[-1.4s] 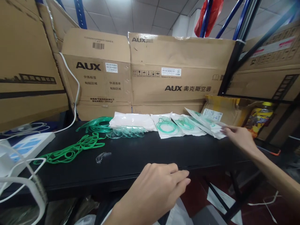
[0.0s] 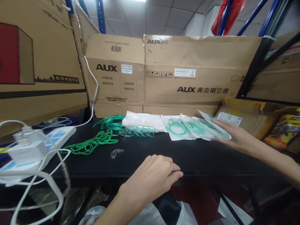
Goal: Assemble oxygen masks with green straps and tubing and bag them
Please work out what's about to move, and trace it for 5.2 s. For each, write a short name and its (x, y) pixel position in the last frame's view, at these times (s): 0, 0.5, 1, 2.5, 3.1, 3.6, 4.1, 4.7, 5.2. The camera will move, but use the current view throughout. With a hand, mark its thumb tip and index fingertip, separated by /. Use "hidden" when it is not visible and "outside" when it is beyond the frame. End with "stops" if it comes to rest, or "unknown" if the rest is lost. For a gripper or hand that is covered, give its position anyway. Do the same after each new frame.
clear oxygen mask: hidden (154, 131) (160, 134) (160, 155) (161, 155) (162, 152) (163, 149) (163, 149) (164, 145)
small metal nose clip: hidden hidden hidden (153, 153) (153, 153) (155, 149) (156, 147) (155, 145) (155, 140)
left hand: (182, 172)/(181, 178) (144, 146)/(145, 147) (122, 149)/(123, 150) (152, 152)/(152, 155) (153, 153)/(153, 152) (155, 151)/(156, 147) (156, 149)/(156, 143) (156, 147)/(156, 141) (157, 140)/(155, 135)
right hand: (213, 137)/(209, 120) (152, 135)/(145, 125) (161, 139)/(154, 125) (158, 156)/(156, 152) (158, 154)/(156, 151) (159, 149)/(157, 150) (160, 146)/(156, 146) (159, 148)/(157, 145) (160, 147)/(158, 140)

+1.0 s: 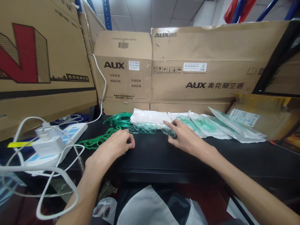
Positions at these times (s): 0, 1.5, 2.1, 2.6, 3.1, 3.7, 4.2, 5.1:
clear oxygen mask: (170, 131) (171, 152) (172, 152) (173, 149) (175, 146) (175, 146) (176, 142) (176, 137)
small metal nose clip: hidden (164, 150) (165, 150) (167, 146) (168, 144) (167, 142) (167, 137) (173, 133)
left hand: (133, 145)/(133, 146) (163, 149)/(163, 152) (165, 150)/(164, 149) (167, 148)/(167, 144) (168, 146)/(167, 140) (168, 144)/(167, 138) (169, 137)/(166, 132) (171, 130)/(168, 140)
right hand: (171, 136)/(164, 122) (169, 153)/(167, 149) (170, 151)/(167, 148) (171, 146)/(168, 146) (172, 143)/(168, 142) (172, 145)/(169, 142) (173, 144)/(170, 137) (180, 133)/(175, 132)

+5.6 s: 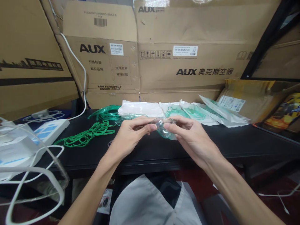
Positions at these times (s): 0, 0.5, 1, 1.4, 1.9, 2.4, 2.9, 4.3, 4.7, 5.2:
clear oxygen mask: (165, 129) (162, 131) (164, 130) (164, 130) (166, 133) (166, 133) (165, 132) (156, 135) (160, 135) (158, 139)
left hand: (159, 126)/(161, 121) (162, 131)/(162, 117) (157, 126)/(157, 119) (157, 127)/(158, 122) (158, 129)/(157, 127) (157, 131)/(157, 129) (160, 132)/(158, 131) (159, 127)/(158, 131) (156, 130)/(155, 135) (87, 123)/(91, 125)
right hand: (164, 126)/(163, 122) (161, 126)/(159, 122) (164, 124)/(162, 125) (162, 126)/(161, 125) (162, 129)/(161, 130) (163, 130)/(160, 132) (164, 130)/(163, 130) (159, 132)/(161, 130) (154, 138)/(153, 127) (143, 133)/(139, 127)

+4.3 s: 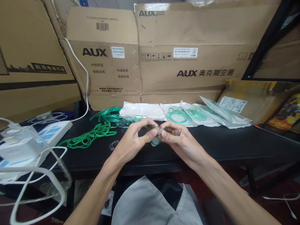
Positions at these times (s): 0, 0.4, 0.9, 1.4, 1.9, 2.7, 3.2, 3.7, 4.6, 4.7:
clear oxygen mask: (157, 137) (161, 136) (159, 140) (166, 137) (166, 137) (182, 136) (182, 134) (182, 134) (182, 133) (178, 127)
green elastic strap: hidden hidden hidden (98, 133) (96, 131) (158, 144) (164, 145) (160, 143) stops
left hand: (160, 129)/(159, 132) (157, 131)/(156, 136) (89, 125)/(94, 127) (96, 132)/(94, 131) (89, 122)/(90, 123) (155, 143)/(157, 145) (163, 145)/(164, 144) (149, 144)/(149, 149) (166, 138)/(170, 136) (166, 135)/(169, 136)
right hand: (160, 133)/(161, 132) (155, 139)/(154, 129) (144, 134)/(141, 129) (107, 132)/(106, 133) (113, 129)/(112, 130) (184, 139)/(179, 128) (175, 141)/(163, 142) (172, 144)/(173, 147) (182, 133)/(180, 128) (179, 129)/(178, 125)

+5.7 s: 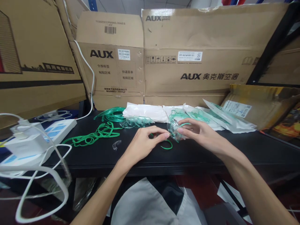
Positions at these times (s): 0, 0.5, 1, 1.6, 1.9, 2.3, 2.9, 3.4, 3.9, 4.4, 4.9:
clear oxygen mask: (177, 130) (176, 130) (173, 130) (170, 135) (171, 136) (172, 140) (181, 137) (180, 140) (175, 144) (175, 137) (175, 135)
green elastic strap: (166, 144) (166, 145) (167, 144) (166, 143) (167, 142) (173, 138) (167, 146) (165, 151) (160, 161) (157, 160) (162, 165)
left hand: (169, 134)/(171, 136) (169, 135)/(172, 136) (171, 134)/(172, 138) (170, 132)/(170, 142) (169, 134)/(170, 144) (170, 137)/(171, 146) (167, 132)/(167, 140) (166, 140)/(167, 145) (166, 145)/(170, 145) (159, 142)/(164, 142) (163, 136)/(166, 137)
right hand: (179, 131)/(177, 127) (178, 131)/(177, 126) (174, 131)/(171, 125) (173, 133)/(171, 137) (177, 130)/(176, 136) (189, 119)/(189, 124) (178, 140)/(176, 133) (176, 144)/(177, 138) (172, 152)/(171, 146) (174, 143)/(171, 135) (174, 141)/(172, 131)

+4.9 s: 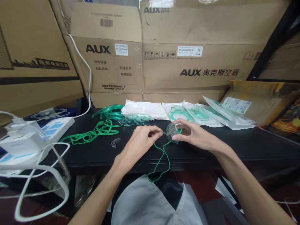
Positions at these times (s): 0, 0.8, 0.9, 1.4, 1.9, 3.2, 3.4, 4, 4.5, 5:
clear oxygen mask: (174, 133) (174, 133) (174, 133) (171, 133) (169, 137) (160, 132) (159, 132) (160, 133) (166, 125) (183, 124)
green elastic strap: (161, 162) (162, 163) (162, 163) (161, 164) (161, 163) (159, 132) (160, 130) (160, 129) (157, 144) (164, 132)
left hand: (162, 134)/(165, 134) (161, 133)/(162, 135) (161, 133)/(162, 135) (161, 133)/(163, 134) (163, 134)/(164, 135) (162, 132)/(163, 128) (161, 132)/(162, 128) (162, 124)/(160, 129) (165, 124)/(165, 123) (149, 134)/(147, 132)
right hand: (173, 138)/(171, 128) (172, 137)/(173, 127) (172, 137)/(173, 127) (169, 138)/(171, 129) (168, 132)/(165, 133) (183, 117)/(181, 120) (188, 114)/(187, 117) (174, 121)/(174, 114) (164, 126)/(169, 128) (183, 127)/(180, 118)

